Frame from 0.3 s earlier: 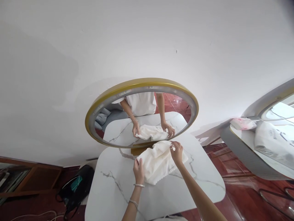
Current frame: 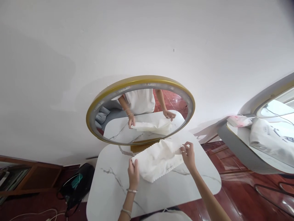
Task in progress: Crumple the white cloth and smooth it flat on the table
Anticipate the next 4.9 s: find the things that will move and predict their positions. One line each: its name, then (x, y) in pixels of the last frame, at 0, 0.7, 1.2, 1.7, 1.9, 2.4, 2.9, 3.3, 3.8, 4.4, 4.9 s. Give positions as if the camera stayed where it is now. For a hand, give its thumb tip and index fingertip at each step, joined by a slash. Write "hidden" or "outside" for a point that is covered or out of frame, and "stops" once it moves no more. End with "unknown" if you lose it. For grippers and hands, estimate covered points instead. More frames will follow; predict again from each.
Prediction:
white cloth with scalloped edges: (159, 160) (162, 168) (173, 170) (189, 184) (182, 175) (185, 172) (185, 158) (182, 154) (187, 167) (188, 176) (186, 155)
left hand: (137, 159)/(136, 164) (143, 167)/(141, 169) (145, 171)/(143, 174) (157, 151)/(153, 144) (166, 168)/(167, 160) (178, 174)/(175, 161) (178, 146)/(174, 137) (175, 139)/(172, 136) (180, 154)/(178, 145) (181, 163)/(177, 152) (181, 144)/(181, 138)
right hand: (182, 148)/(182, 145) (179, 161)/(183, 166) (204, 168)/(205, 167) (207, 149)/(209, 142) (192, 155)/(192, 148) (189, 159)/(189, 152) (183, 144)/(182, 137) (180, 136)/(179, 130) (187, 153)/(184, 145) (204, 198)/(199, 179) (189, 152)/(188, 145)

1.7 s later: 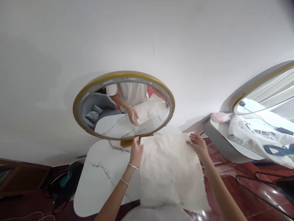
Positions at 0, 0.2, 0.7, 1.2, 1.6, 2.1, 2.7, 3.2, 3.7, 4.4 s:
white cloth with scalloped edges: (170, 171) (167, 166) (171, 164) (172, 152) (170, 148) (172, 159) (173, 167) (173, 149) (172, 148) (176, 169)
left hand: (143, 144)/(141, 138) (153, 160)/(155, 153) (165, 166)/(162, 154) (166, 141)/(163, 133) (164, 135)/(161, 132) (167, 148)/(165, 140) (168, 156)/(165, 146) (168, 139)/(169, 133) (172, 148)/(169, 135) (175, 181)/(176, 166)
right hand: (188, 140)/(190, 135) (176, 147)/(177, 142) (175, 152)/(175, 146) (171, 139)/(171, 132) (168, 132)/(168, 127) (173, 147)/(171, 140) (186, 186)/(182, 169) (176, 146)/(175, 140) (173, 138)/(173, 132) (180, 170)/(181, 161)

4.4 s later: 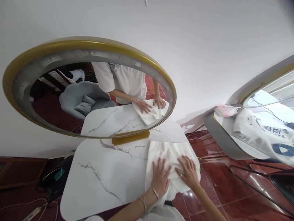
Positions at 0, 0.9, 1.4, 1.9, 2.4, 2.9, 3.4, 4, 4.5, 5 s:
white cloth with scalloped edges: (172, 169) (146, 170) (143, 171) (143, 171) (117, 180) (127, 177) (133, 173) (102, 186) (96, 180) (98, 161)
left hand: (171, 182)/(172, 167) (147, 181)/(144, 163) (144, 183)/(140, 163) (143, 186)/(141, 166) (115, 195)/(115, 175) (127, 188)/(126, 170) (132, 184)/(131, 167) (98, 196)/(96, 183) (90, 179)/(88, 169) (95, 148)/(92, 141)
right hand: (177, 169)/(178, 160) (144, 155)/(144, 146) (143, 156)/(144, 147) (145, 158)/(147, 148) (123, 169)/(123, 159) (134, 164)/(133, 156) (139, 161)/(139, 152) (114, 178)/(103, 171) (106, 169)/(95, 163) (105, 148)/(101, 140)

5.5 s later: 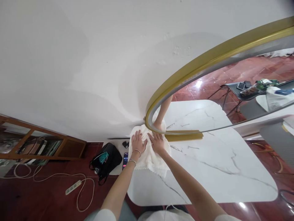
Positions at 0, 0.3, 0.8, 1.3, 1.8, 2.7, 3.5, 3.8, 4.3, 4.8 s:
white cloth with scalloped edges: (148, 152) (153, 174) (149, 160) (148, 166) (157, 178) (151, 163) (158, 181) (165, 175) (170, 131) (168, 122)
left hand: (146, 140)/(143, 134) (146, 163)/(143, 154) (146, 167)/(142, 156) (148, 176)/(143, 162) (150, 183)/(148, 173) (143, 166)/(139, 155) (141, 158)/(142, 157) (146, 154)/(145, 152) (151, 135)/(149, 133) (156, 126)/(154, 124)
right hand: (152, 141)/(148, 133) (153, 161)/(151, 153) (145, 145)/(142, 138) (145, 149)/(143, 140) (158, 191)/(157, 177) (152, 167)/(149, 156) (171, 158)/(168, 158) (183, 154)/(179, 152) (183, 136)/(182, 133) (172, 128)/(169, 123)

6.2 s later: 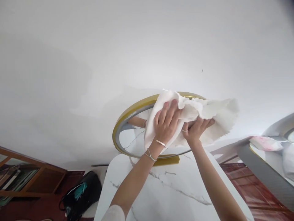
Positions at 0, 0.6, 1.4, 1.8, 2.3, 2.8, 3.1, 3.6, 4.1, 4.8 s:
white cloth with scalloped edges: (188, 118) (159, 116) (198, 114) (199, 119) (187, 145) (176, 163) (187, 149) (200, 119) (175, 159) (183, 132)
left hand: (177, 118)/(181, 108) (137, 121)/(129, 110) (195, 105)/(202, 94) (197, 114)/(208, 106) (185, 145)/(194, 142) (173, 160)/(178, 160) (182, 149)/(186, 150) (187, 119)/(199, 115) (166, 159)/(170, 159) (173, 134)/(178, 133)
right hand: (186, 123)/(193, 114) (146, 121)/(148, 106) (201, 110)/(205, 104) (203, 119)/(202, 117) (186, 147)/(187, 142) (185, 162)/(178, 162) (191, 150)/(188, 149) (200, 123)/(199, 123) (180, 154)/(176, 154) (187, 137)/(182, 134)

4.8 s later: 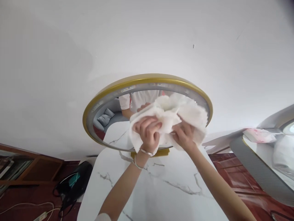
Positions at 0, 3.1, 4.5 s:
white cloth with scalloped edges: (168, 125) (114, 138) (142, 160)
left hand: (154, 127)/(160, 126) (99, 139)/(97, 139) (126, 161)/(121, 153)
right hand: (173, 130)/(168, 127) (117, 143)/(109, 136) (156, 161)/(163, 152)

